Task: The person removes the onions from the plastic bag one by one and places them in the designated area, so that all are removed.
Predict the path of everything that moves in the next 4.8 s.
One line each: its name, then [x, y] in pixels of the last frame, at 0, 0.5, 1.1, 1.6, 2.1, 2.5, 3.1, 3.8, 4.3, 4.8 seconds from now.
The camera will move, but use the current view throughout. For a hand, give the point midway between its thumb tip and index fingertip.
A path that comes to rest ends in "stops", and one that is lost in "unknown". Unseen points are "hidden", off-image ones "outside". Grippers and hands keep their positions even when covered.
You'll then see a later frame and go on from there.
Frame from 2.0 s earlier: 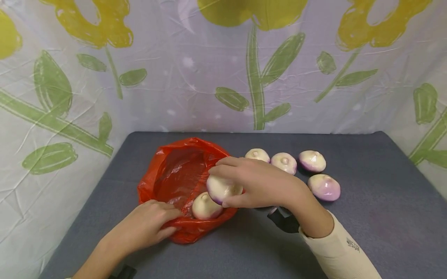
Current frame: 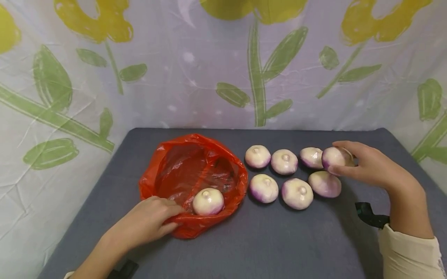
white and purple onion: [337, 160] [345, 161] [342, 167] stops
right hand: [326, 157] [335, 157] [333, 161] [335, 160] [332, 155] [290, 161] [210, 192] [198, 201] [198, 206] [199, 207]

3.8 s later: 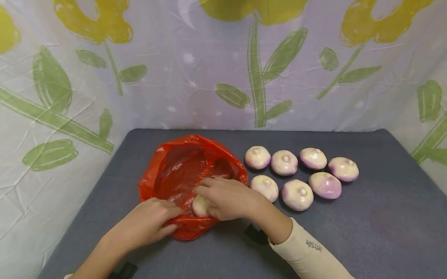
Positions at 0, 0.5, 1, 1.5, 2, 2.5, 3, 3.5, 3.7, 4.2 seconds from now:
white and purple onion: [207, 205] [206, 206] [207, 207] [206, 208] [207, 205] [217, 194] [246, 190] [297, 190] [322, 191] hidden
right hand: [198, 202] [198, 207] [199, 208] [198, 210] [199, 205] [210, 196] [238, 194] [287, 193] [311, 195] unknown

